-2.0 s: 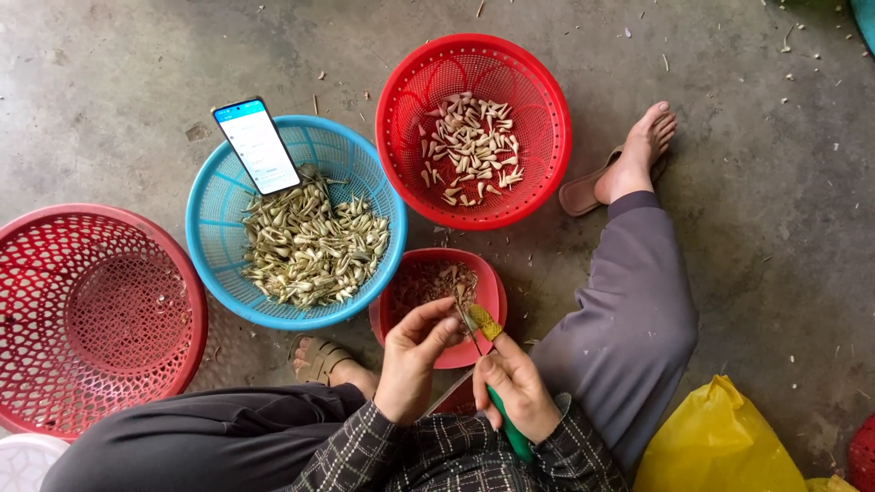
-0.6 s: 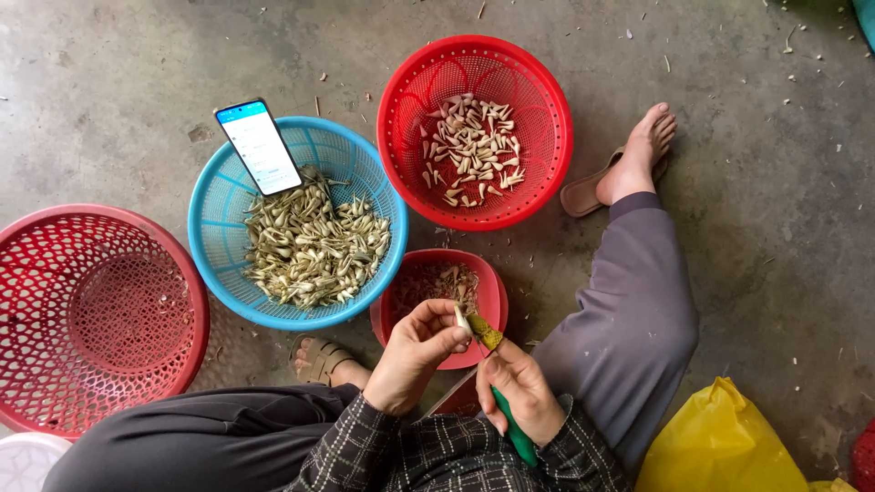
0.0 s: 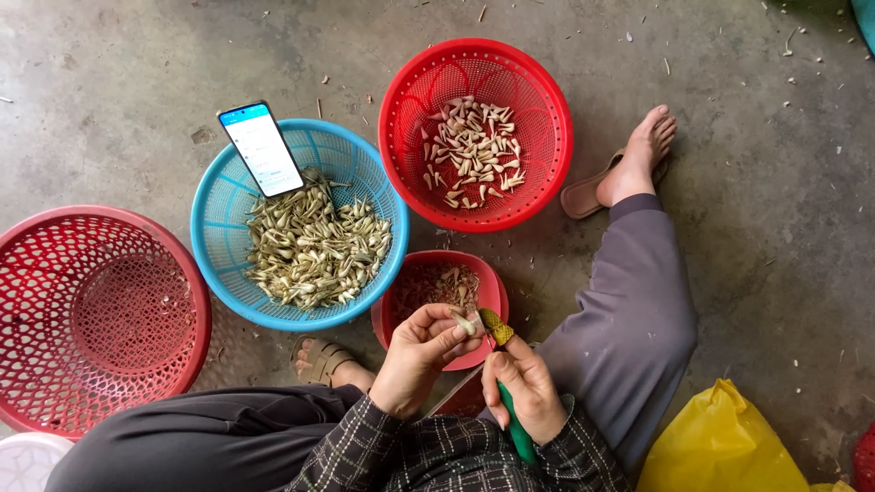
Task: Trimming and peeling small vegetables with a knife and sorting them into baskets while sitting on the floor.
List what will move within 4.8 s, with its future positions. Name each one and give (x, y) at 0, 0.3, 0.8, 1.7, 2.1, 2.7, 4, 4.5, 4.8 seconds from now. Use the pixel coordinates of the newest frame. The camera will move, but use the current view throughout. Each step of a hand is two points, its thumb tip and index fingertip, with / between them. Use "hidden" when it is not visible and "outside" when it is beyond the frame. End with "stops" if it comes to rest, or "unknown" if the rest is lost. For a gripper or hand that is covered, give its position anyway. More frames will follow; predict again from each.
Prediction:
green-handled knife: (503, 388) (498, 393) (505, 388) (520, 360) (532, 351) (505, 362) (495, 378) (495, 378) (513, 383)
small white scallion bulb: hidden hidden hidden hidden hidden (465, 291) (444, 322) (449, 325) (466, 320)
left hand: (454, 333)/(457, 314) (456, 335)/(458, 316) (454, 335)/(457, 313) (476, 241)/(495, 212) (365, 204)/(360, 204) (463, 292)/(466, 281) (454, 322)/(457, 310) (460, 327)/(460, 316) (465, 331)/(465, 316)
right hand: (499, 359)/(478, 323) (499, 360)/(486, 311) (500, 359)/(484, 318) (519, 330)/(511, 299) (530, 335)/(520, 306) (502, 336)/(496, 291) (487, 361)/(476, 319) (488, 359)/(476, 324) (502, 347)/(494, 303)

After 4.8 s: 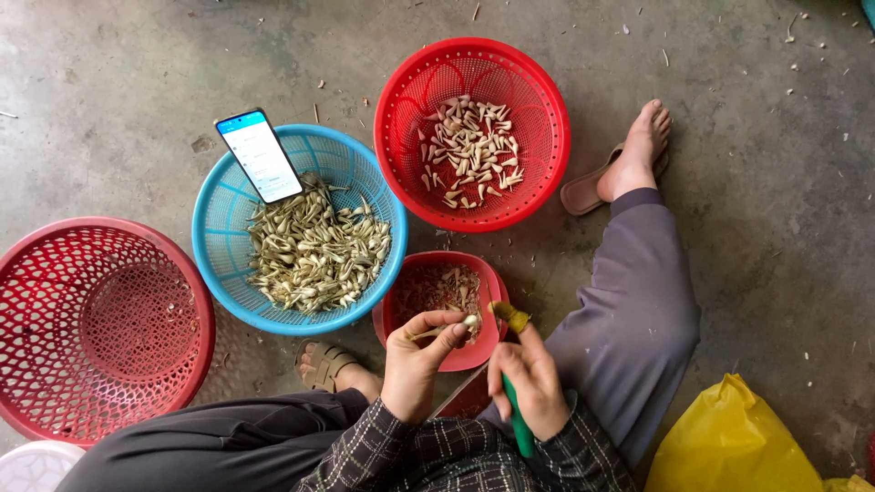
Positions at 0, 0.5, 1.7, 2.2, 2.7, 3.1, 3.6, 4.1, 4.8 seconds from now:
green-handled knife: (509, 387) (487, 383) (499, 388) (497, 387) (507, 384) (491, 374) (534, 360) (512, 378) (503, 390)
left hand: (461, 335)/(461, 320) (453, 331)/(453, 316) (454, 329)/(454, 315) (453, 326)/(455, 307) (450, 324)/(459, 307) (459, 341)/(463, 326) (487, 291)/(496, 285) (462, 276)/(467, 240) (461, 330)/(463, 312)
right hand: (496, 351)/(490, 306) (481, 366)/(481, 313) (491, 357)/(481, 311) (485, 359)/(472, 330) (498, 351)/(482, 313) (479, 365)/(472, 328) (531, 324)/(528, 293) (513, 346)/(498, 301) (500, 359)/(482, 316)

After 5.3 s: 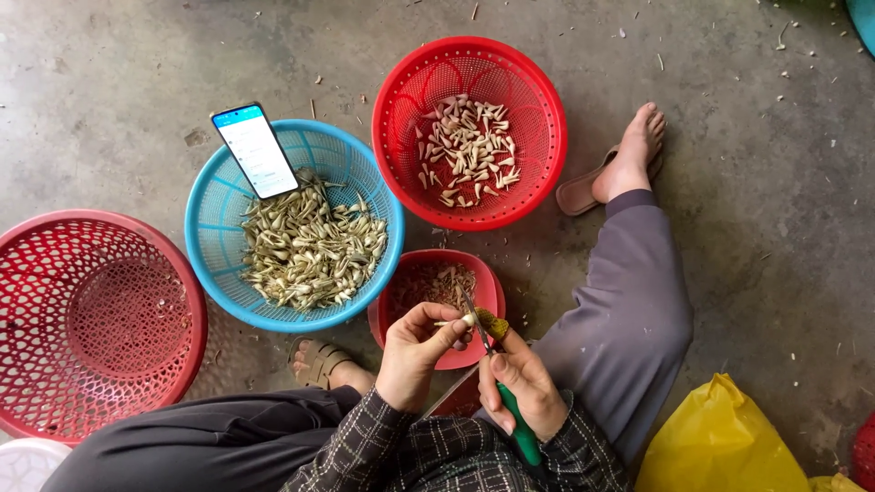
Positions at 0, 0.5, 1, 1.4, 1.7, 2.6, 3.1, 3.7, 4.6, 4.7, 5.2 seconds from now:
right hand: (498, 359)/(475, 315) (495, 358)/(479, 318) (492, 361)/(482, 312) (481, 365)/(481, 310) (494, 360)/(485, 308) (485, 362)/(480, 316) (480, 361)/(481, 313) (502, 350)/(486, 314) (495, 353)/(487, 305) (502, 350)/(489, 302) (485, 362)/(487, 308)

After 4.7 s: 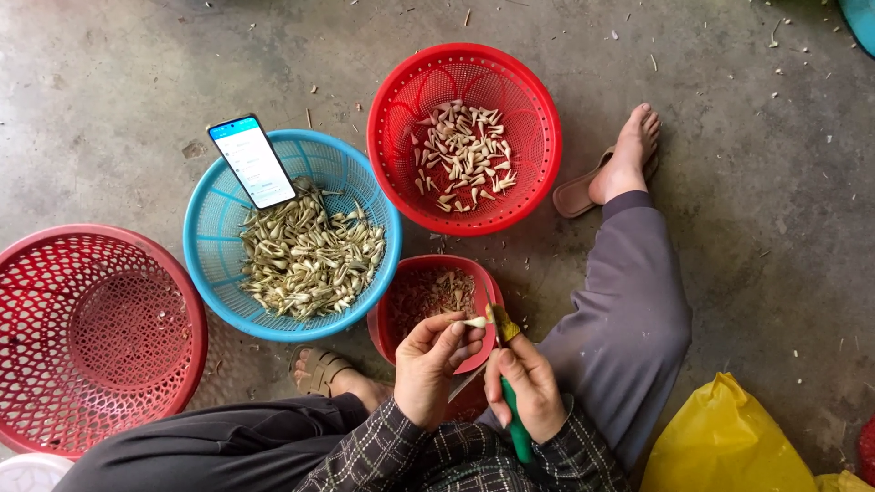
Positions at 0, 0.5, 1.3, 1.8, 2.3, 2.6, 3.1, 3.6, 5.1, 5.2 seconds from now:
green-handled knife: (506, 385) (490, 384) (500, 391) (503, 392) (511, 388) (496, 387) (531, 365) (523, 366) (500, 409) (501, 408)
small white scallion bulb: (474, 323) (472, 327) (471, 326) (470, 325) (455, 317) (467, 317) hidden hidden hidden hidden
left hand: (455, 331)/(459, 316) (458, 336)/(459, 319) (466, 341)/(458, 313) (466, 342)/(462, 321) (450, 323)/(450, 309) (462, 348)/(469, 321) (390, 204)/(390, 191) (373, 204)/(366, 202) (453, 368)/(454, 348) (453, 370)/(455, 351)
right hand: (500, 356)/(487, 308) (483, 369)/(484, 314) (493, 367)/(473, 328) (497, 364)/(474, 331) (509, 348)/(504, 335) (488, 363)/(483, 317) (532, 335)/(521, 302) (517, 347)/(512, 302) (499, 392)/(473, 338) (500, 389)/(473, 340)

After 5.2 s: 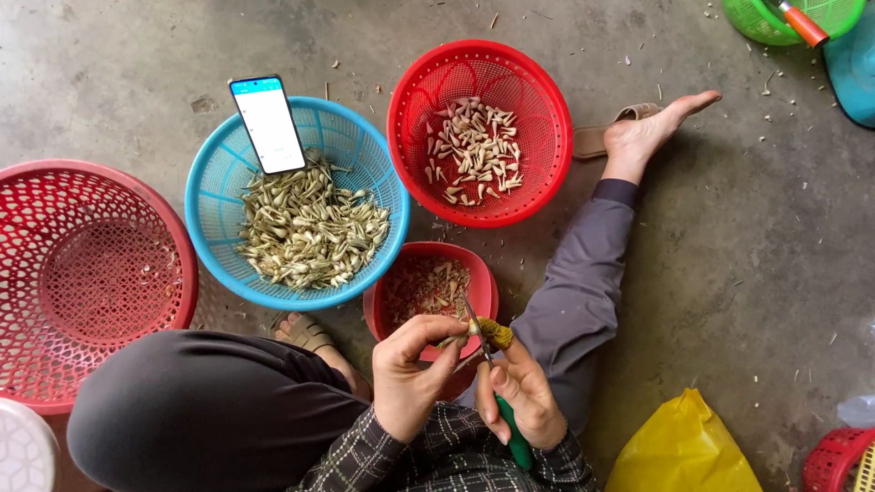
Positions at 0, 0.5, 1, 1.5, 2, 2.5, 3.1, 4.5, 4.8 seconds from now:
green-handled knife: (498, 391) (495, 389) (496, 387) (504, 385) (506, 384) (509, 382) (488, 387) (496, 343) (488, 344)
left hand: (458, 348)/(463, 328) (465, 342)/(468, 322) (453, 335)/(468, 316) (457, 339)/(460, 317) (452, 331)/(461, 320) (447, 328)/(459, 322) (445, 325)/(456, 325) (480, 257)/(484, 260) (337, 181)/(340, 180)
right hand: (500, 371)/(475, 324) (495, 369)/(481, 315) (494, 361)/(479, 339) (498, 358)/(490, 314) (499, 360)/(485, 315) (506, 359)/(488, 317) (490, 366)/(487, 312) (495, 316)/(482, 304) (489, 318)/(480, 295)

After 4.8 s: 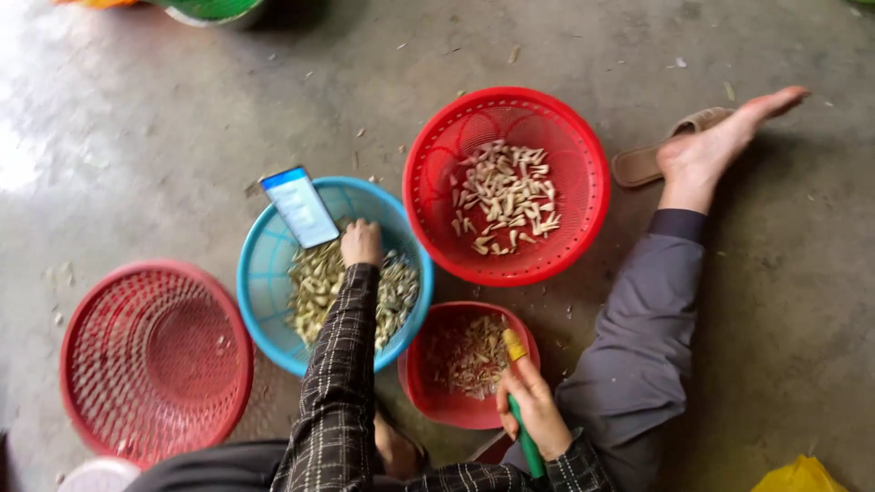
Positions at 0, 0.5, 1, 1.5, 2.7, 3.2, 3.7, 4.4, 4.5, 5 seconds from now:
green-handled knife: (511, 400) (507, 397) (516, 415) (500, 397) outside stops
left hand: (369, 232)/(372, 231) (366, 234)/(365, 235) (364, 230)/(367, 233) (401, 259)/(399, 249) (447, 429)/(443, 421) (449, 431)/(446, 424) (449, 426)/(445, 404) (448, 420)/(456, 393) (447, 418)/(456, 394) (442, 419)/(467, 406)
right hand: (511, 373)/(504, 345) (500, 375)/(489, 344) (512, 390)/(507, 356) (497, 375)/(482, 364) (481, 470)/(458, 419) (475, 463)/(464, 406) (475, 468)/(469, 401) (472, 455)/(467, 398) stops

